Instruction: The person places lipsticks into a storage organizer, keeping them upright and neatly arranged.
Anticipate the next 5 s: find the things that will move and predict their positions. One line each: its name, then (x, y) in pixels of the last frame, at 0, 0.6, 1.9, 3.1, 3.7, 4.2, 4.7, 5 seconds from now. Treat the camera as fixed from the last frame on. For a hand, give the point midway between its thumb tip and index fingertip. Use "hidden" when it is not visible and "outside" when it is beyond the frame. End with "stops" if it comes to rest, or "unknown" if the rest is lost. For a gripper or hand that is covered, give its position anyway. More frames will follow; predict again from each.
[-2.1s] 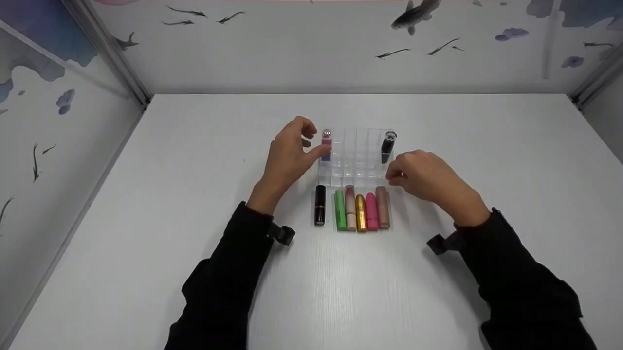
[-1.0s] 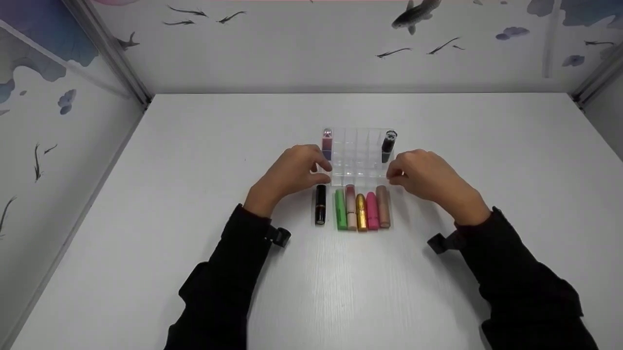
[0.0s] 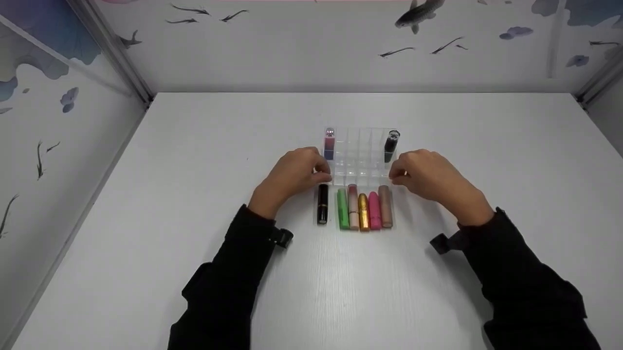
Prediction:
beige lipstick tube: (386, 206) (386, 206) (386, 208) (395, 210) (393, 201) (377, 184) (375, 164) (371, 160)
left hand: (334, 179) (335, 179) (334, 179) (334, 180) (334, 179) (334, 179) (341, 172) (355, 168)
right hand: (397, 183) (399, 183) (387, 201) (404, 202) (404, 196) (392, 186) (391, 169) (387, 166)

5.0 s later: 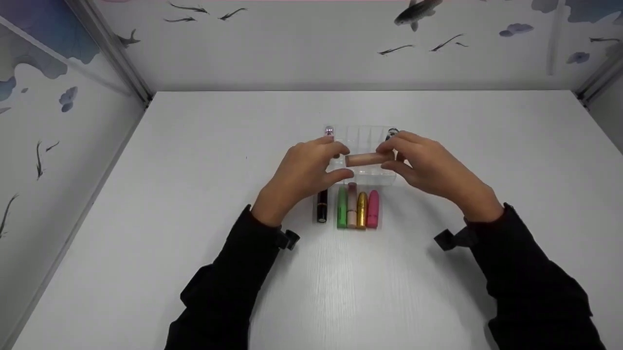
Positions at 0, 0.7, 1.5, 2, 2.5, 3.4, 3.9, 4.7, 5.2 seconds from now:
left hand: (354, 167) (351, 159) (349, 164) (349, 170) (352, 174) (358, 183) (367, 189) (375, 193) (374, 191)
right hand: (386, 164) (381, 158) (382, 155) (382, 154) (382, 154) (380, 151) (380, 148) stops

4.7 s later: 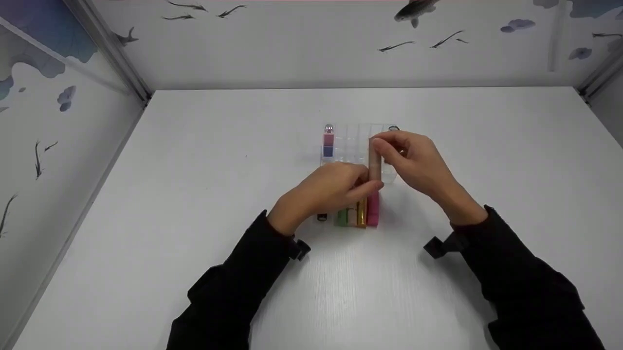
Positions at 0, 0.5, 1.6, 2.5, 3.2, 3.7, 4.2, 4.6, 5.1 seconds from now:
beige lipstick tube: (375, 160) (374, 160) (380, 147) (386, 130) (382, 133) (382, 131) (381, 136) stops
left hand: (375, 191) (374, 190) (347, 172) (335, 174) stops
right hand: (376, 145) (375, 146) (387, 134) (392, 126) (390, 126) (389, 128) (390, 131) (390, 131) (388, 136)

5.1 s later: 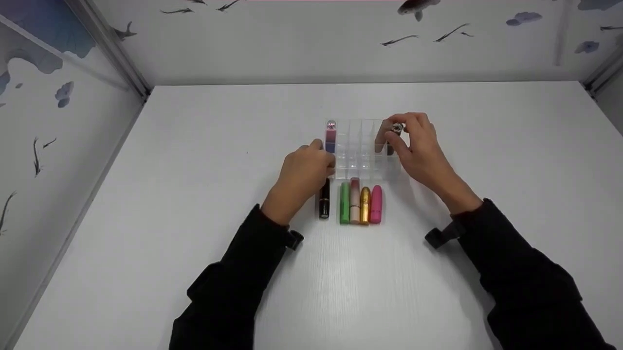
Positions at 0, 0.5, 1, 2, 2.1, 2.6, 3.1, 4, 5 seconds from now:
right hand: (391, 132) (390, 134) (390, 132) (394, 143) (395, 150) (399, 177) stops

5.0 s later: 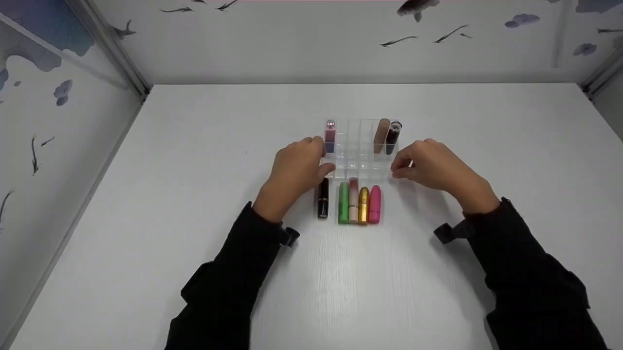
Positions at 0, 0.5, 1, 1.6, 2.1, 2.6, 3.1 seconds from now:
left hand: (332, 165) (331, 183) (331, 188) (328, 186) (328, 187) (327, 186) (334, 179)

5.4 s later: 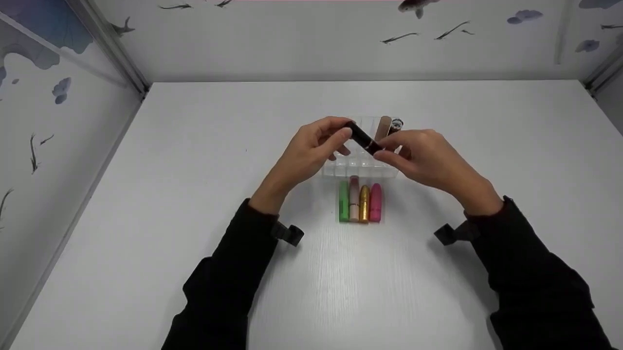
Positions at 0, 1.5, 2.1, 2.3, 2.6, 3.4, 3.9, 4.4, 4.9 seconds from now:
black lipstick with gold band: (364, 139) (359, 145) (358, 145) (358, 147) (358, 150) stops
right hand: (379, 159) (375, 173) (376, 173) (374, 175) (370, 180) (366, 188) (380, 179) (397, 172) (395, 171)

